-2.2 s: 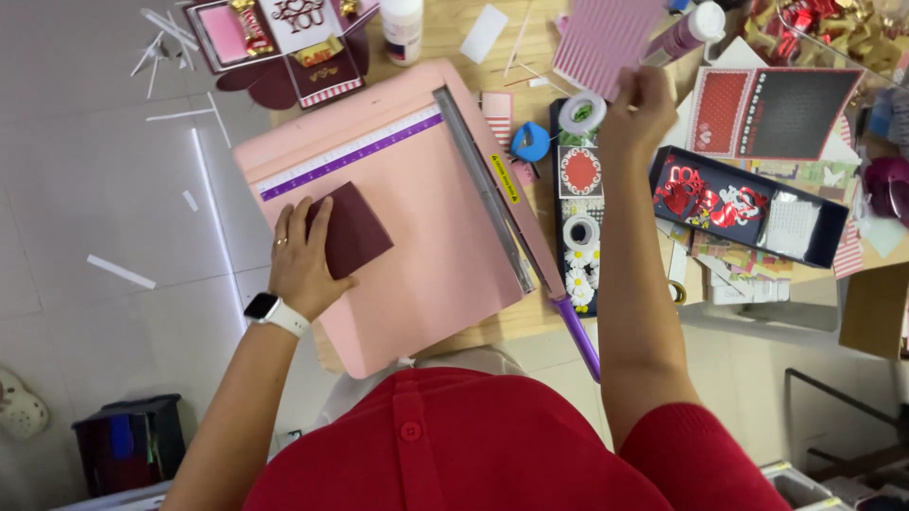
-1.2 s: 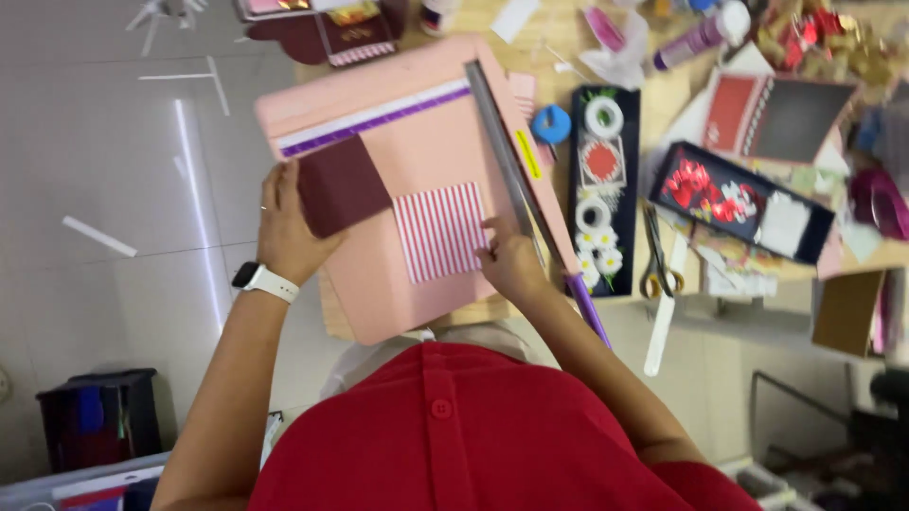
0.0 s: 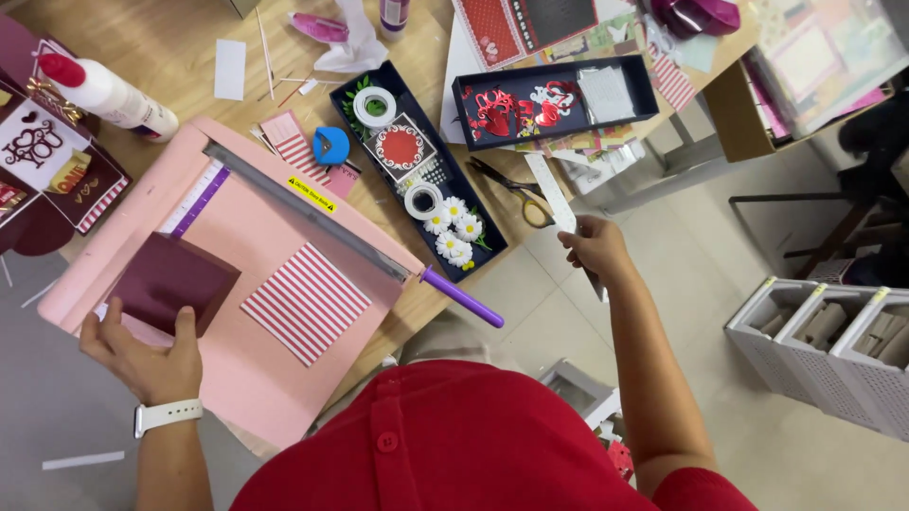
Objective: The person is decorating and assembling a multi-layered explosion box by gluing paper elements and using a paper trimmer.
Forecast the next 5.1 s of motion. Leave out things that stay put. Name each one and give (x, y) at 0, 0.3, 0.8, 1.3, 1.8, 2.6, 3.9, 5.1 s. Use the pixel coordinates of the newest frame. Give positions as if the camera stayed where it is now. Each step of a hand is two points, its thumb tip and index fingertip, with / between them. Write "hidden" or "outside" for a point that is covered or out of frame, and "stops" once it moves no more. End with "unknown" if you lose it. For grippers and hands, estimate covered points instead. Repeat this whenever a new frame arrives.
maroon cardstock box lid: (173, 287) (169, 293) (169, 293) (182, 275) (168, 337) (182, 385) (187, 380) (183, 354)
long steel ruler: (537, 168) (533, 178) (565, 238) (673, 165) (402, 184) (337, 332) (332, 332) (330, 319)
left hand: (185, 313)/(117, 302) (178, 345)/(120, 331) (142, 361)/(131, 354) (230, 272)/(149, 253) (215, 364)/(116, 335) (243, 408)/(116, 400) (246, 408)/(127, 391) (238, 363)/(125, 368)
right hand: (560, 237)/(566, 231) (563, 265)/(565, 255) (677, 373)/(686, 349) (792, 377)/(791, 356) (517, 307)/(509, 306) (437, 357)/(453, 356) (434, 358)/(445, 352) (433, 368)/(449, 374)

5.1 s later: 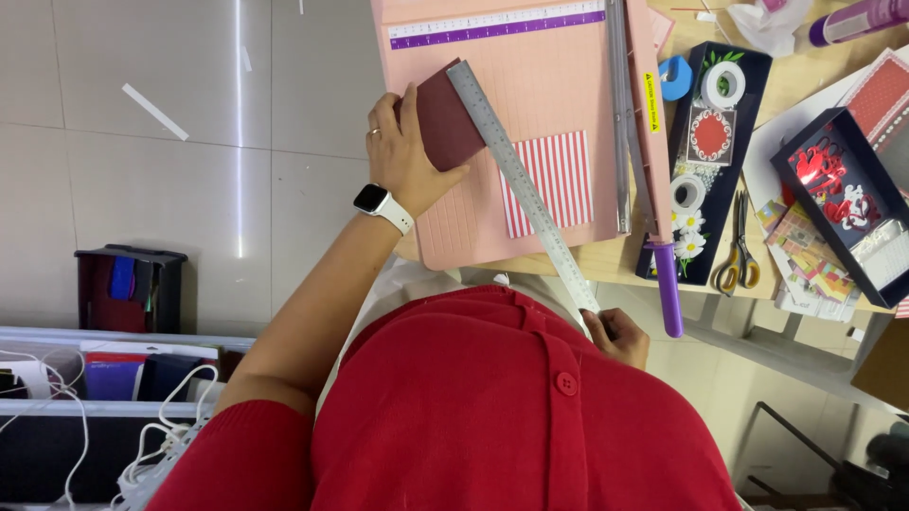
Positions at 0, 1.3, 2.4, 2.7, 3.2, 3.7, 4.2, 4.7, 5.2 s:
maroon cardstock box lid: (447, 119) (458, 115) (446, 121) (446, 121) (445, 119) (451, 89) (422, 71) stops
red and white striped paper square: (547, 183) (547, 183) (547, 183) (547, 183) (547, 183) (547, 183) (547, 183) (541, 182) (553, 115)
long steel ruler: (530, 202) (541, 210) (535, 197) (537, 199) (573, 174) (831, 116) (801, 85) (794, 74) (807, 81)
left hand: (468, 166)/(412, 86) (467, 171)/(434, 76) (454, 179)/(403, 92) (453, 180)/(403, 92) (459, 180)/(415, 81) (451, 140)/(440, 43) (516, 230)/(513, 219) (507, 216)/(502, 195) (531, 155)/(533, 116)
right hand: (586, 314)/(590, 330) (589, 311)/(592, 327) (588, 309)/(597, 323) (587, 308)/(598, 324) (609, 313)/(615, 327) (756, 258)/(765, 278) (742, 216)/(775, 216) (753, 195)/(780, 180) (708, 239)/(736, 228)

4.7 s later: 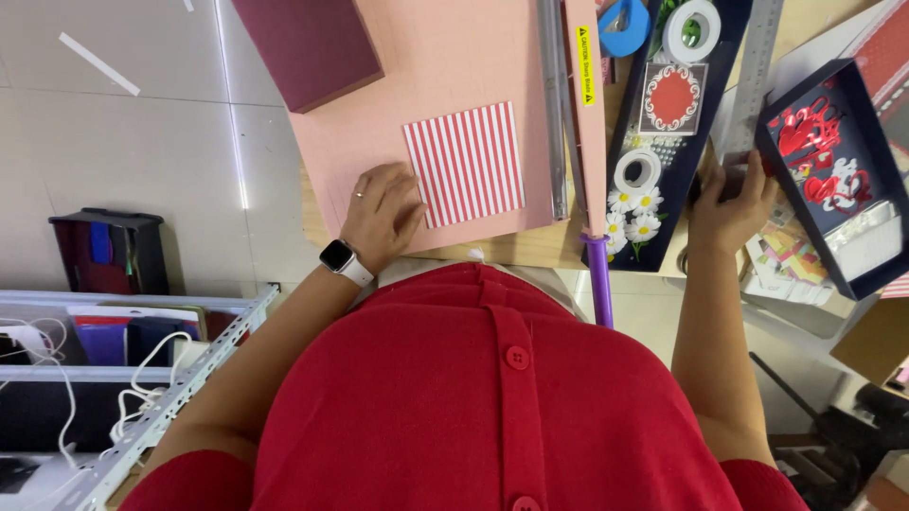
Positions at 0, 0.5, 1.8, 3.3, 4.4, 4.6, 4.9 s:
red and white striped paper square: (464, 165) (481, 81) (518, 14) (515, 5) (520, 6) (504, 10) (512, 17)
long steel ruler: (763, 28) (766, 62) stops
pink trimmer blade arm with purple handle: (591, 128) (591, 128) (639, 116) (652, 114) (651, 155) (672, 170) (669, 159)
left hand: (425, 206)/(417, 183) (454, 131)/(453, 84) (504, 63)/outside (502, 49)/outside (500, 23)/outside (502, 36)/outside (494, 63)/(487, 4)
right hand: (725, 169)/(756, 152) (659, 226)/(692, 214) (698, 368)/(709, 330) (686, 369)/(694, 323) (653, 368)/(681, 304) (710, 359)/(722, 335) (708, 361)/(718, 336)

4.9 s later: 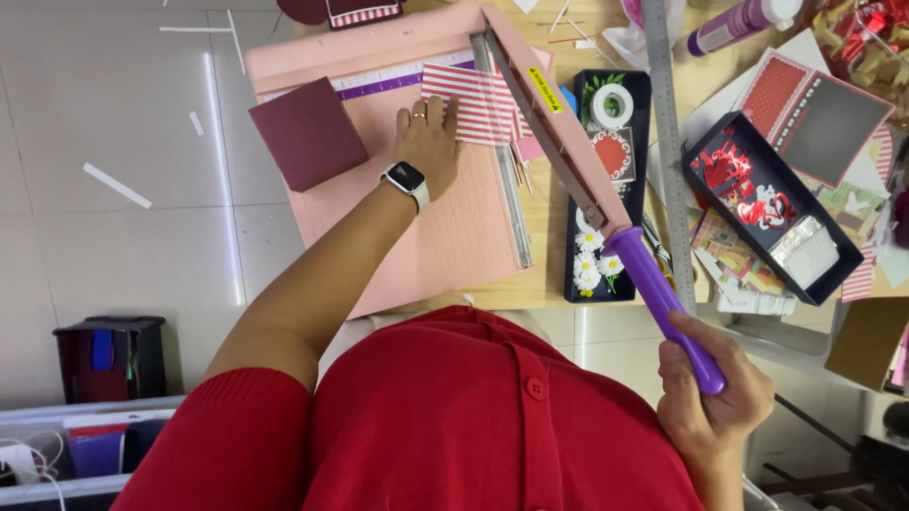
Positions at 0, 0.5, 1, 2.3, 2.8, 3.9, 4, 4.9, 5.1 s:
red and white striped paper square: (473, 106) (474, 88) (472, 87) (469, 84) (463, 79) (466, 91) (467, 87) (463, 93) (458, 102)
pink trimmer blade arm with purple handle: (591, 177) (584, 169) (586, 163) (566, 176) (541, 182) (551, 192) stops
left hand: (463, 141)/(452, 100) (480, 116)/(459, 84) (478, 115)/(457, 81) (483, 107)/(479, 67) (491, 138)/(464, 80) (474, 119)/(463, 67) (470, 119)/(462, 66) (465, 110)/(424, 58) (461, 110)/(424, 66)
right hand: (674, 343)/(677, 321) (691, 353)/(692, 335) (693, 355)/(696, 340) (643, 347)/(627, 287) (548, 305)/(549, 294) (551, 316)/(554, 292) stops

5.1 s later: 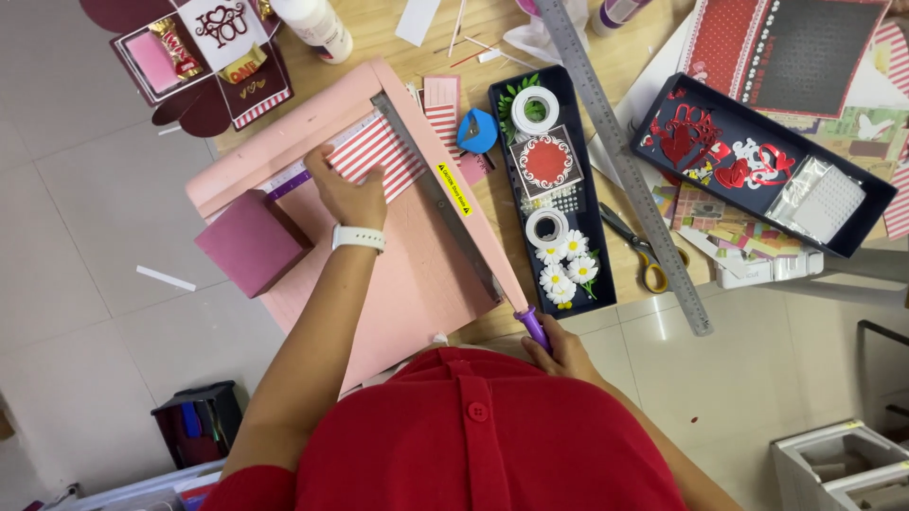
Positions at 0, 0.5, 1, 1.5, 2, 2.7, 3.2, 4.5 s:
red and white striped paper square: (374, 160) (355, 241) (284, 282) (311, 265) (335, 277) (339, 272) (350, 286) (373, 285)
pink trimmer blade arm with purple handle: (481, 231) (462, 247) stops
blue corner punch: (476, 131) (476, 131) (482, 121) (403, 285) (400, 303) (407, 295) (434, 276) (438, 280)
left hand: (381, 165)/(327, 141) (350, 236)/(333, 221) (318, 306)/(281, 274) (344, 289)/(310, 261) (357, 300)/(332, 272) (360, 295)/(338, 268) (346, 313)/(349, 291) (355, 309)/(371, 287)
right hand: (520, 343)/(523, 319) (495, 176)/(504, 148) (453, 158)/(495, 111) (397, 300)/(412, 254) (396, 314)/(407, 272) (404, 300)/(413, 268) (433, 286)/(436, 252) (440, 287)/(438, 255)

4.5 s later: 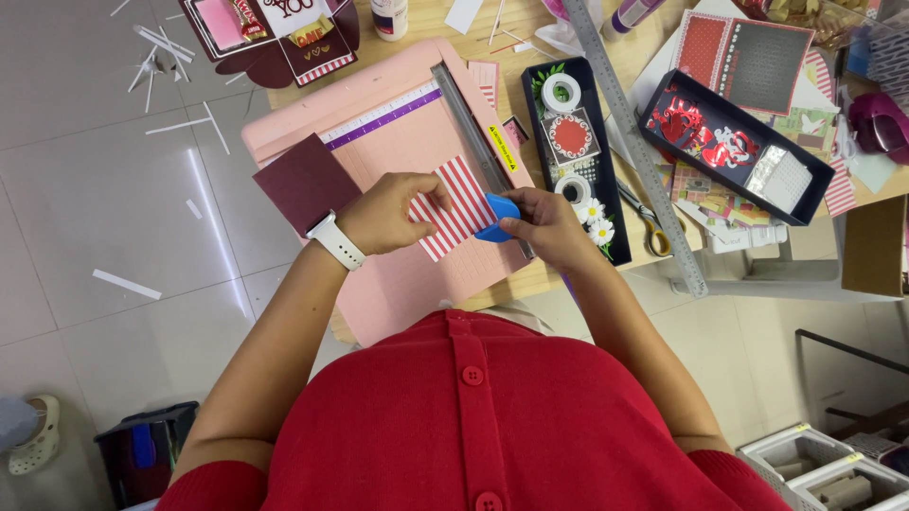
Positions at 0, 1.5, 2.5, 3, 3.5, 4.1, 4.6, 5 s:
maroon cardstock box lid: (305, 183) (305, 183) (305, 183) (305, 183) (305, 183) (305, 183) (312, 182) (425, 211)
red and white striped paper square: (450, 209) (442, 210) (427, 221) (431, 223) (398, 200) (327, 187) (435, 135) (432, 204)
blue corner punch: (497, 217) (488, 223) (477, 224) (481, 227) (513, 107) (494, 67) stops
left hand: (430, 233)/(450, 208) (440, 188)/(444, 187) (426, 206)/(424, 206) (431, 206)/(429, 208) (390, 189)/(386, 183) (335, 220)/(304, 210) (331, 240)/(264, 154) (422, 260)/(383, 181)
right hand: (500, 222)/(496, 197) (488, 223)/(484, 198) (478, 226)/(471, 201) (482, 229)/(477, 205) (514, 108)/(521, 94) (430, 133)/(429, 130) (469, 141)/(468, 146) (465, 199)/(465, 203)

